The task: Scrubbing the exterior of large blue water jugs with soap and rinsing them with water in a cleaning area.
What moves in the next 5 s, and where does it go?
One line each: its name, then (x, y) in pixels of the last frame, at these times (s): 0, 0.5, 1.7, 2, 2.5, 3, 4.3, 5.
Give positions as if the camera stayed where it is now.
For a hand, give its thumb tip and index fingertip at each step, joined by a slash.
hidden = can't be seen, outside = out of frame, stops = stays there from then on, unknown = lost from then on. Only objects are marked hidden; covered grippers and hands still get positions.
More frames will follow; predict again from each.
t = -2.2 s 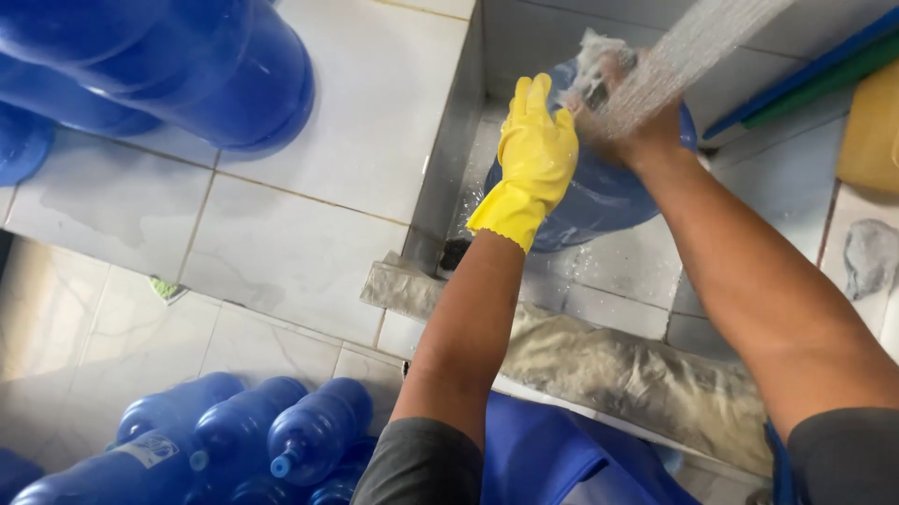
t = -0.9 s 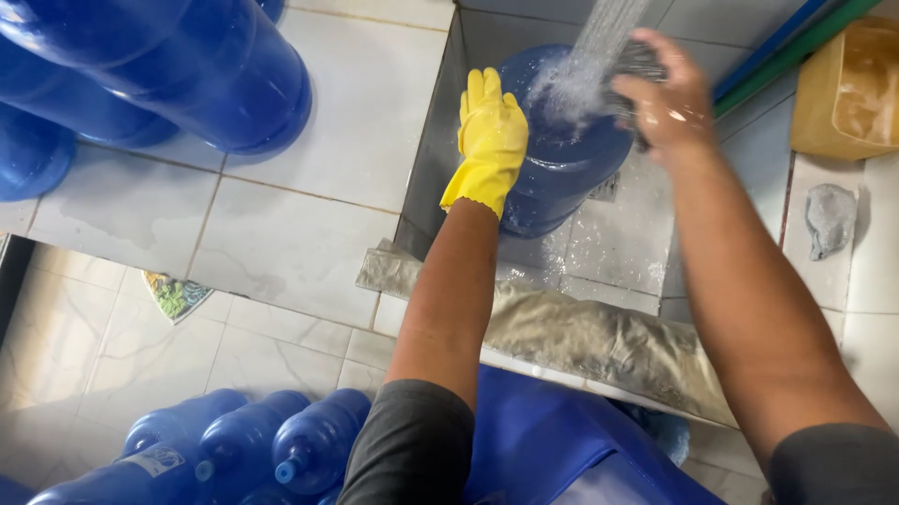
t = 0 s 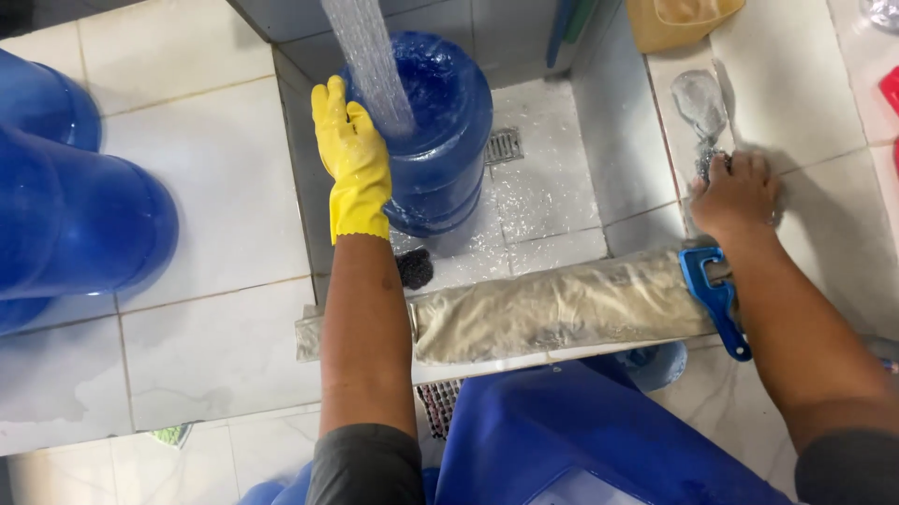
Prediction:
large blue water jug: (424, 129) (421, 129) (410, 119) (362, 136) (356, 137) (434, 178) (359, 140) (363, 160)
steel wool scrubber: (714, 166) hidden (700, 200) stops
left hand: (347, 107)/(334, 78) (344, 122)/(326, 96) (363, 101)/(350, 82) (317, 118)/(317, 99) (297, 131)/(301, 110) (393, 182)/(396, 162) (305, 119)/(300, 99) (322, 189)/(301, 167)
right hand: (699, 175)/(718, 153) (647, 86)/(668, 75) (464, 85)/(462, 55) (354, 121)/(356, 102) (381, 135)/(388, 99) (372, 135)/(366, 134) (362, 96)/(363, 73) (390, 75)/(422, 80)

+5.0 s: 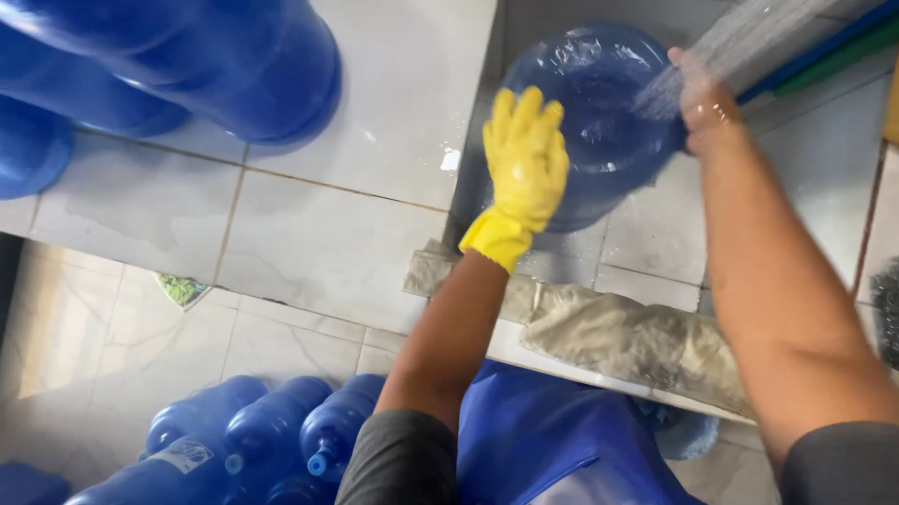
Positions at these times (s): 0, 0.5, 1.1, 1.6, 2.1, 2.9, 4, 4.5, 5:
large blue water jug: (590, 123) (639, 155) (676, 136) (642, 177) (623, 151) (604, 121) (579, 112) (596, 111) (625, 99)
left hand: (555, 136)/(556, 105) (599, 161)/(611, 133) (645, 142)/(647, 108) (610, 118)/(613, 81) (560, 108)/(525, 117) (547, 94)/(511, 58) (538, 80)/(527, 46) (572, 67)/(557, 38) (689, 6)/(706, 8)
right hand: (665, 50)/(669, 69) (762, 25)/(763, 20) outside (671, 146)/(705, 87) (680, 145)/(713, 97) (676, 141)/(670, 97) unknown

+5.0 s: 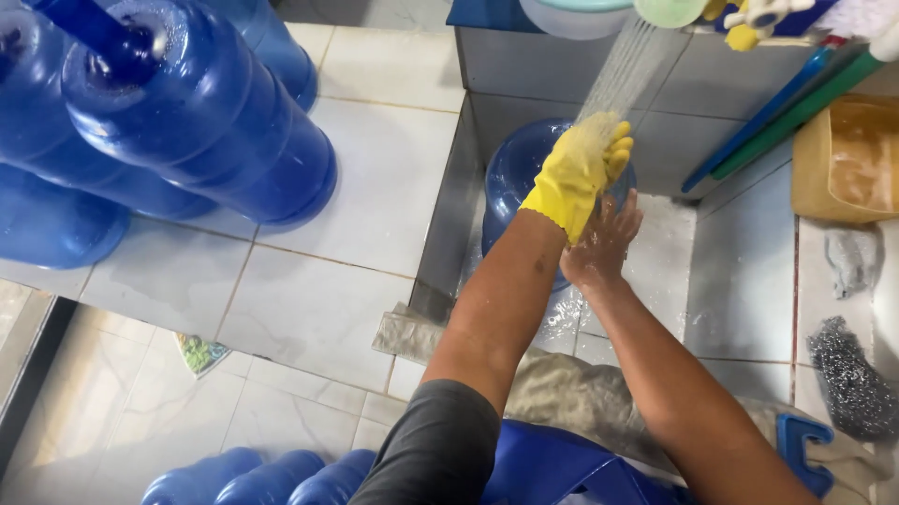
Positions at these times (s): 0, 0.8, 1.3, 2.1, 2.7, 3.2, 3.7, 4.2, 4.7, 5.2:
large blue water jug: (541, 189) (577, 199) (555, 192) (555, 221) (583, 224) (553, 167) (525, 165) (508, 172) (513, 180) (532, 200)
left hand: (598, 119)/(614, 120) (595, 176)/(592, 169) (539, 176)/(531, 176) (523, 227)/(522, 230) (566, 207)/(568, 207) (574, 156)/(573, 154) (532, 152)/(512, 134) (510, 180)/(487, 163) (500, 209)/(480, 196) (541, 248)/(516, 212)
right hand: (578, 225)/(591, 192) (602, 205)/(603, 190) (547, 194)/(555, 189) (537, 144)/(546, 162) (571, 171)/(579, 163) (581, 161)/(586, 152) (515, 219)/(533, 201) (548, 209)/(566, 202) (537, 190)/(541, 179) (563, 182)/(588, 156)

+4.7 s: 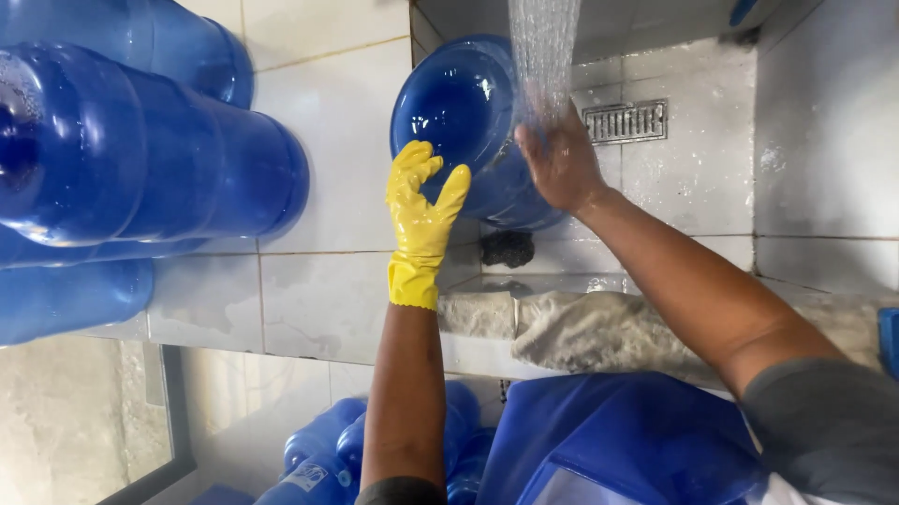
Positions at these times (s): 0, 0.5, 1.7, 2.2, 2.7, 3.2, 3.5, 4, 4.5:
large blue water jug: (478, 129) (506, 148) (590, 135) (550, 134) (512, 120) (515, 127) (525, 118) (504, 114) (553, 163)
left hand: (470, 173)/(442, 164) (526, 213)/(482, 182) (484, 125)/(494, 103) (459, 141)/(457, 109) (480, 67)/(460, 47) (489, 58)/(458, 44) (479, 56)/(448, 46) (443, 68)/(420, 60) (507, 179)/(477, 150)
right hand: (509, 133)/(516, 108) (542, 108)/(570, 57) (666, 62)/(704, 22) (640, 39)/(681, 6) (520, 140)/(514, 86) (500, 149)/(516, 80) (613, 75)/(635, 36) (561, 152)/(587, 122) (520, 67)/(532, 59)

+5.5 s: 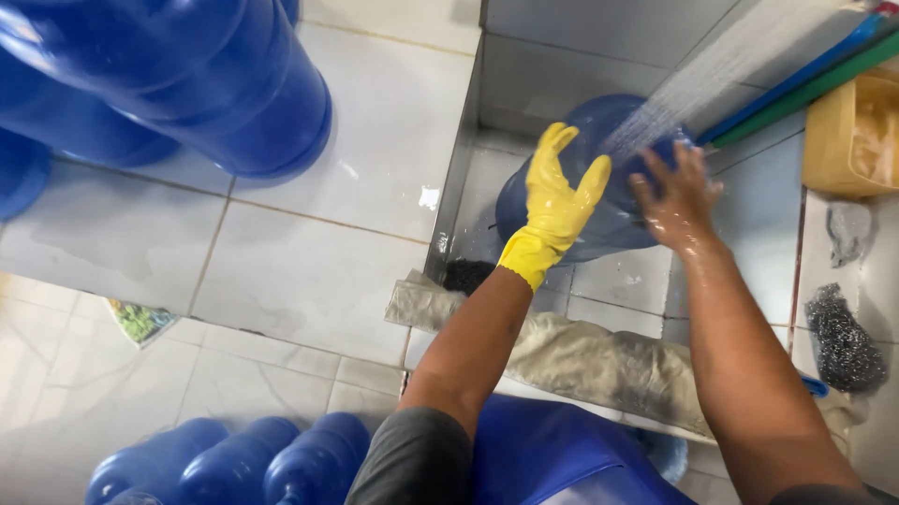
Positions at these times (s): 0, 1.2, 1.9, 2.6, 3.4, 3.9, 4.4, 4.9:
large blue water jug: (607, 180) (596, 189) (632, 161) (610, 169) (622, 228) (688, 215) (704, 234) (348, 294)
left hand: (598, 165)/(571, 137) (578, 180)/(524, 151) (624, 102)/(568, 87) (584, 177)/(514, 161) (497, 189)/(497, 207) (548, 153)/(544, 179) (477, 153)/(503, 120) (242, 272)/(170, 233)
right hand: (633, 178)/(643, 154) (571, 111)/(585, 120) unknown

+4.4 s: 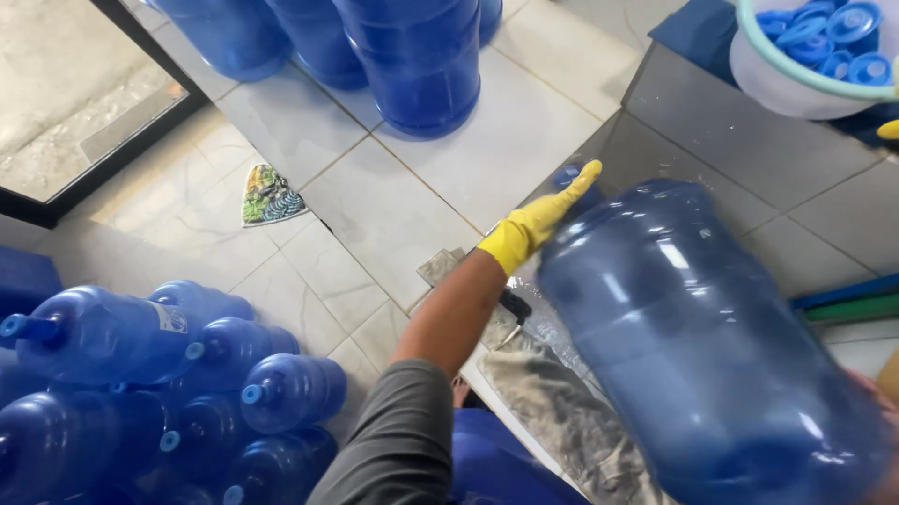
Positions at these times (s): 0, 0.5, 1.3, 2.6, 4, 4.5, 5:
large blue water jug: (702, 344) (387, 176) (217, 64) hidden hidden hidden hidden
large blue water jug with cap: hidden hidden hidden outside outside outside (543, 340)
left hand: (546, 185)/(580, 172) (341, 86)/(321, 78) (251, 133)/(196, 138) outside outside outside (431, 288)/(425, 247)
right hand: outside/(887, 359) (481, 289)/(526, 220) (328, 129)/(331, 82) (576, 294)/(556, 270) unknown

